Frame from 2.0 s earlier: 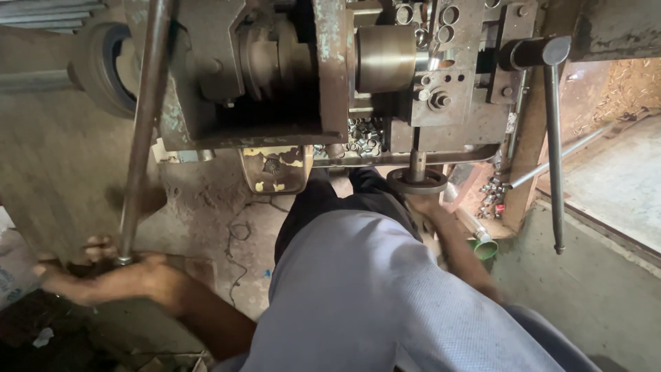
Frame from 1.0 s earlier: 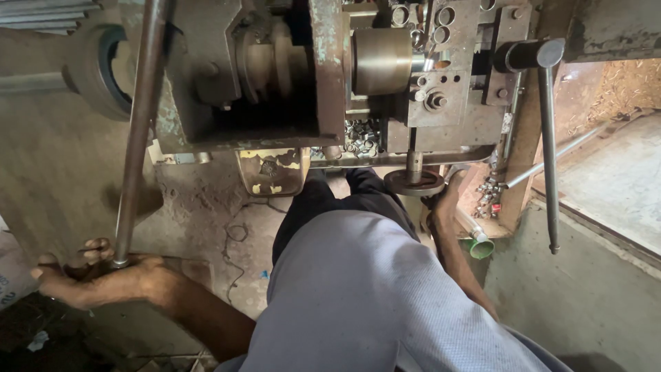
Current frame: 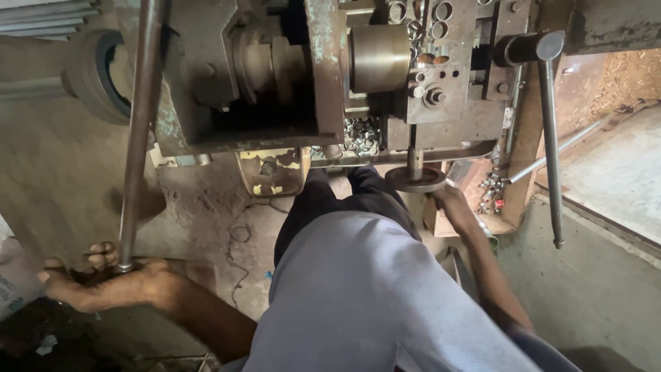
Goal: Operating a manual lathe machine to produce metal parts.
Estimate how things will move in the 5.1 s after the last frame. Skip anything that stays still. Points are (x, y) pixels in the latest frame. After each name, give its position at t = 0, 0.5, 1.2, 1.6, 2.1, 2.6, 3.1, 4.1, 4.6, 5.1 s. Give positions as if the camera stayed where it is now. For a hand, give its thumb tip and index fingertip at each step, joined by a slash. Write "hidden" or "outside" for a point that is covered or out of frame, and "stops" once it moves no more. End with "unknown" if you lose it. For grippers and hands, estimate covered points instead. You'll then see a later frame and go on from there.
left hand: (47, 288)/(57, 255) (70, 295)/(57, 261) (45, 284)/(51, 258) (49, 286)/(55, 256) (50, 289)/(58, 254) (47, 282)/(61, 255) (46, 288)/(62, 252) (45, 285)/(58, 258) (48, 287)/(61, 261) (47, 291)/(59, 259)
right hand: (437, 188)/(427, 183) (400, 185)/(399, 182) (447, 181)/(422, 181) (463, 171)/(426, 172) (465, 175)/(425, 179) (427, 203)/(420, 215) (384, 188)/(386, 185) (460, 170)/(424, 172) (449, 179)/(420, 178) (395, 203)/(395, 211)

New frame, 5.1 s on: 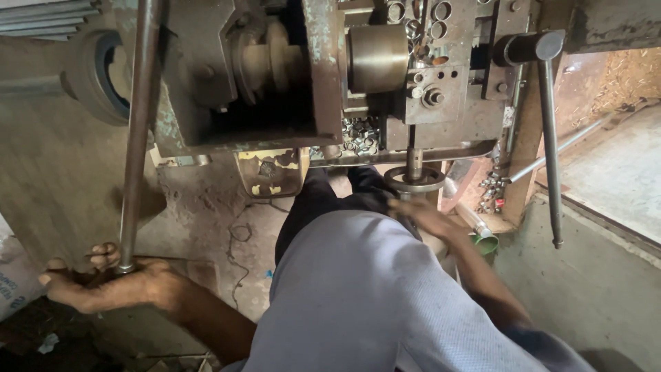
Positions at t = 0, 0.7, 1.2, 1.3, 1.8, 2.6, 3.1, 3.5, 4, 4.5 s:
left hand: (47, 286)/(60, 254) (49, 286)/(67, 253) (44, 281)/(61, 254) (47, 281)/(61, 252) (48, 282)/(63, 248) (73, 282)/(84, 259) (49, 282)/(58, 252) (48, 279)/(60, 249) stops
right hand: (396, 203)/(396, 211) (426, 188)/(420, 181) (466, 176)/(431, 173) (467, 174)/(431, 171) (468, 170)/(427, 171) (415, 186)/(402, 177) (425, 184)/(421, 174) (465, 173)/(431, 175) (463, 167)/(424, 171) (394, 183)/(397, 194)

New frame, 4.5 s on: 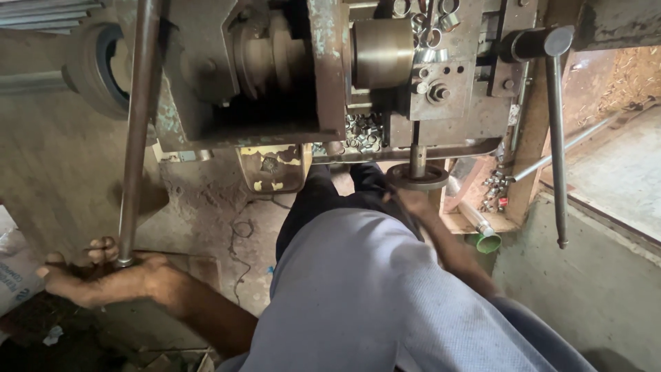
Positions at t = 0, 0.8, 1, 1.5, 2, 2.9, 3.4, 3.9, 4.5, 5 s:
left hand: (45, 281)/(55, 250) (41, 282)/(53, 251) (42, 283)/(47, 252) (41, 280)/(58, 254) (45, 282)/(57, 252) (66, 290)/(84, 260) (41, 289)/(63, 254) (45, 284)/(60, 255) (48, 282)/(60, 252) (48, 282)/(58, 249)
right hand: (393, 181)/(397, 191) (390, 189)/(388, 193) (423, 180)/(420, 171) (464, 167)/(428, 168) (466, 165)/(425, 170) (406, 179)/(395, 174) (409, 183)/(409, 177) (466, 169)/(430, 168) (431, 179)/(407, 195) (385, 192)/(389, 206)

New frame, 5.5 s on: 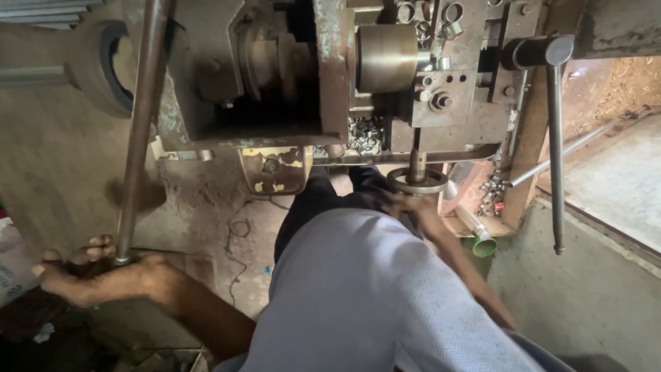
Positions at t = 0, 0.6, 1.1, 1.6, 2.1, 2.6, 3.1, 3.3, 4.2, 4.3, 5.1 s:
long steel lever: (139, 129) (151, 137) (148, 134) (146, 126) (151, 124) (174, 109) (192, 77) (191, 86) (210, 94) (210, 98) (222, 156)
small shiny metal ring: hidden hidden hidden hidden hidden hidden hidden hidden (557, 24) (583, 65) (402, 210)
left hand: (41, 275)/(56, 249) (46, 272)/(63, 249) (56, 284)/(65, 251) (44, 276)/(60, 250) (66, 275)/(72, 247) (166, 242)/(176, 232) (209, 212)/(201, 205) (212, 218)/(206, 211) (231, 199)/(222, 189) (230, 201)/(222, 193) (400, 240)/(379, 216)
right hand: (404, 197)/(396, 199) (466, 174)/(431, 178) (466, 173)/(428, 176) (416, 184)/(413, 179) (423, 205)/(409, 215) (475, 148)/(481, 144) (454, 21)/outside outside (536, 43)/(540, 42) (557, 82)/(573, 89) (417, 210)/(400, 185)

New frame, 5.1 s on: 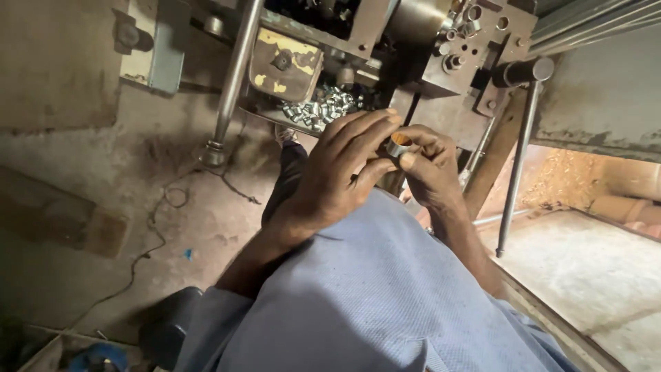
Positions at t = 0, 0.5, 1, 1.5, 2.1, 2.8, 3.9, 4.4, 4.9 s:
small shiny metal ring: (399, 144) (395, 142) (393, 147) (389, 153) (381, 159) (378, 159) (387, 169) (411, 181) (380, 156)
left hand: (393, 164)/(391, 119) (391, 155)/(392, 138) (388, 162)/(392, 148) (376, 165)/(371, 160) (373, 169)/(382, 145) (368, 165)/(378, 148) (386, 185)/(389, 174) (413, 193)/(424, 170) (378, 169)/(380, 146)
right hand: (406, 157)/(395, 137) (401, 165)/(401, 132) (394, 159)/(400, 128) (389, 168)/(393, 160) (383, 174)/(389, 160) (378, 177)/(381, 163) (391, 180)/(391, 178) (420, 191)/(420, 187) (411, 151)/(417, 151)

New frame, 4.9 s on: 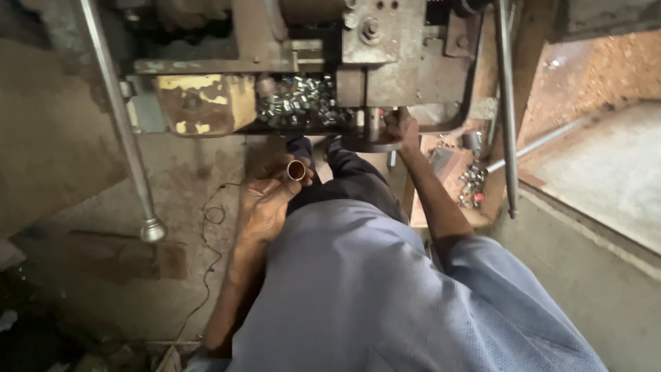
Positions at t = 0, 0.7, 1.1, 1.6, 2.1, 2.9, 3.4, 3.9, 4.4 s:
small shiny metal ring: (296, 170) (283, 150) (283, 148) (290, 139) (288, 141) (295, 137) (321, 134) (312, 142) (305, 154)
red-orange plastic handle: hidden hidden hidden hidden (376, 108) (432, 149) (413, 113) (366, 153) (345, 157)
left hand: (300, 184)/(293, 161) (278, 169)/(271, 134) (281, 167)/(275, 148) (286, 155)/(278, 139) (293, 156)/(282, 126) (277, 139)/(302, 130) (316, 149)/(315, 120) (299, 154)/(310, 120) (304, 165)/(302, 137)
right hand: (388, 115)/(396, 112) (366, 107)/(377, 98) (364, 104)/(380, 92) (375, 98)/(393, 87) (384, 104)/(393, 94) (428, 153)/(448, 149) (413, 129)/(441, 115) (378, 175)/(386, 146) (357, 173)/(356, 159)

